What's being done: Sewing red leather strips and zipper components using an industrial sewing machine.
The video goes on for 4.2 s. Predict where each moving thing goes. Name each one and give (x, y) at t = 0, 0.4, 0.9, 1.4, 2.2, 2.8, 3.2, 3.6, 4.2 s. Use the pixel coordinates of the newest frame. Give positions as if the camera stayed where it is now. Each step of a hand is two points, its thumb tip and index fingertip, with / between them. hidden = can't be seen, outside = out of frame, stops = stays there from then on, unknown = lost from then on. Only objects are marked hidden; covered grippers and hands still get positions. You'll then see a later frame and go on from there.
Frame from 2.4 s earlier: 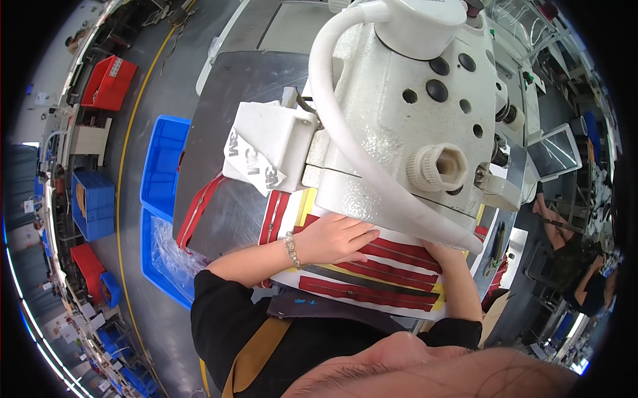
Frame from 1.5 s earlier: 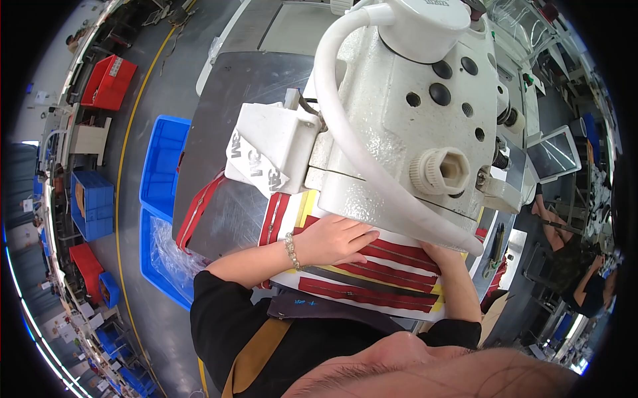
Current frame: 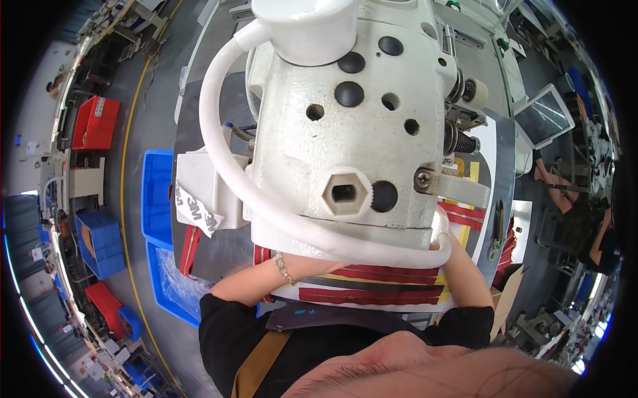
red zipper with leather end tab: (456, 212) (448, 212) (448, 213) (455, 214) (452, 212) (463, 219) (470, 223) (432, 206) (424, 203)
left hand: (357, 265)/(366, 238) (348, 260)/(357, 235) (349, 263)/(361, 233) (349, 260)/(358, 232) (342, 246)/(356, 228) (357, 258)/(365, 232) (354, 247)/(359, 227) (342, 215)/(348, 197) (338, 211)/(349, 197)
right hand: (402, 223)/(391, 209) (380, 227)/(368, 213) (369, 218)/(359, 206) (369, 220)/(359, 209) (388, 219)/(380, 210) (385, 217)/(378, 200) (381, 218)/(378, 204) stops

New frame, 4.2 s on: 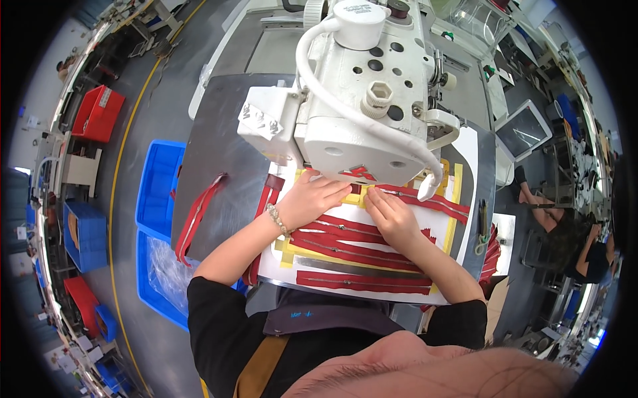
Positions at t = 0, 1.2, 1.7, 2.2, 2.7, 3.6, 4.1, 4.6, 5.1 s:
red zipper with leather end tab: (414, 197) (440, 205) (413, 200) stops
right hand: (372, 210)/(370, 199) (376, 217)/(370, 203) (372, 211)/(370, 200) (368, 210)/(368, 198) (360, 206)/(361, 187) (365, 204)/(362, 186) (365, 202)/(362, 186) (361, 202)/(363, 187) (361, 205)/(362, 186)

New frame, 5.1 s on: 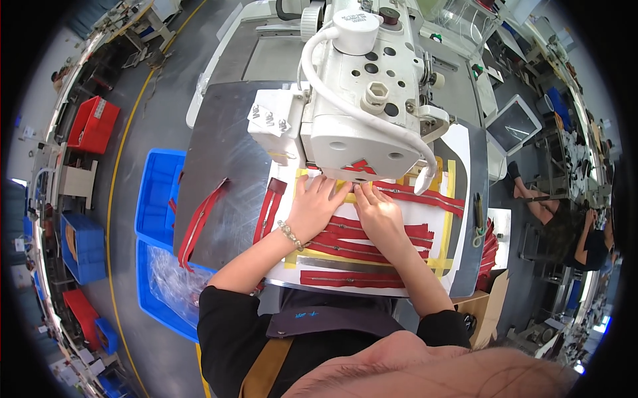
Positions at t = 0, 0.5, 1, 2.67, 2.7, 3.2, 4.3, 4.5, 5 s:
red zipper with leather end tab: (411, 193) (410, 191) (409, 191) (418, 178) (418, 178) (412, 193) (427, 196) (427, 196) (420, 196)
left hand: (338, 200)/(347, 184) (337, 197)/(348, 183) (336, 198)/(345, 182) (340, 186)/(332, 170) (340, 186)/(331, 170) (337, 202)/(329, 171) stops
right hand: (359, 204)/(360, 186) (360, 201)/(360, 186) (359, 201)/(359, 185) (366, 190)/(369, 185) (366, 189)/(370, 185) (361, 205)/(367, 203) (378, 164)/(389, 144) (382, 172)/(390, 156) (374, 184)/(382, 182)

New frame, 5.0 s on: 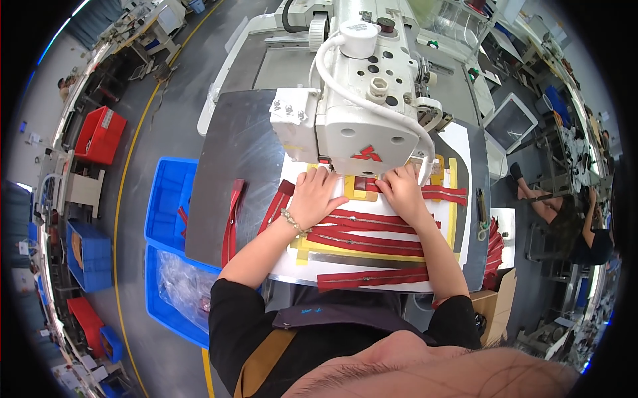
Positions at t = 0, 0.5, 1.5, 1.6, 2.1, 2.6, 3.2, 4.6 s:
red zipper with leather end tab: (424, 191) (419, 190) (419, 195) (422, 197) (425, 215) (417, 213) (418, 211) (387, 227)
left hand: (345, 201)/(338, 175) (344, 200)/(338, 174) (340, 197)/(343, 174) (340, 197)/(344, 174) (342, 200)/(346, 180) (349, 205)/(360, 194) (350, 197)/(356, 184) (323, 217)/(343, 216)
right hand: (379, 183)/(387, 181) (382, 180)/(387, 185) (364, 181)/(369, 177) (362, 179)/(366, 175) (371, 215)/(377, 210) (373, 221)/(372, 218) (374, 207)/(378, 212) (331, 254)/(343, 254)

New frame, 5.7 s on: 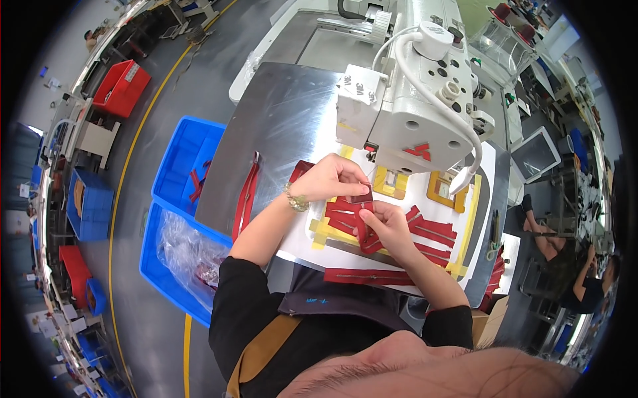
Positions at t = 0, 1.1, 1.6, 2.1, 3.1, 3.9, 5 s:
red zipper with leather end tab: (369, 231) (345, 207) (311, 197) (310, 198) (304, 210) stops
red zipper: (381, 277) (381, 277) (381, 277) (394, 270) (396, 258) stops
clear plastic bag of leather pieces: (189, 257) (189, 257) (189, 257) (189, 257) (205, 256) (210, 258) (201, 254)
left hand: (364, 190)/(367, 189) (341, 145)/(341, 147) (334, 144)/(334, 146) (329, 150)/(331, 135) (220, 279)/(217, 279) (237, 259)/(220, 262) (204, 271)/(194, 265)
right hand: (362, 212)/(356, 215) (358, 274)/(351, 263) (310, 279)/(293, 268) (373, 262)/(361, 249) (379, 262)/(370, 253) (388, 255)/(377, 247) (379, 264)/(372, 255)

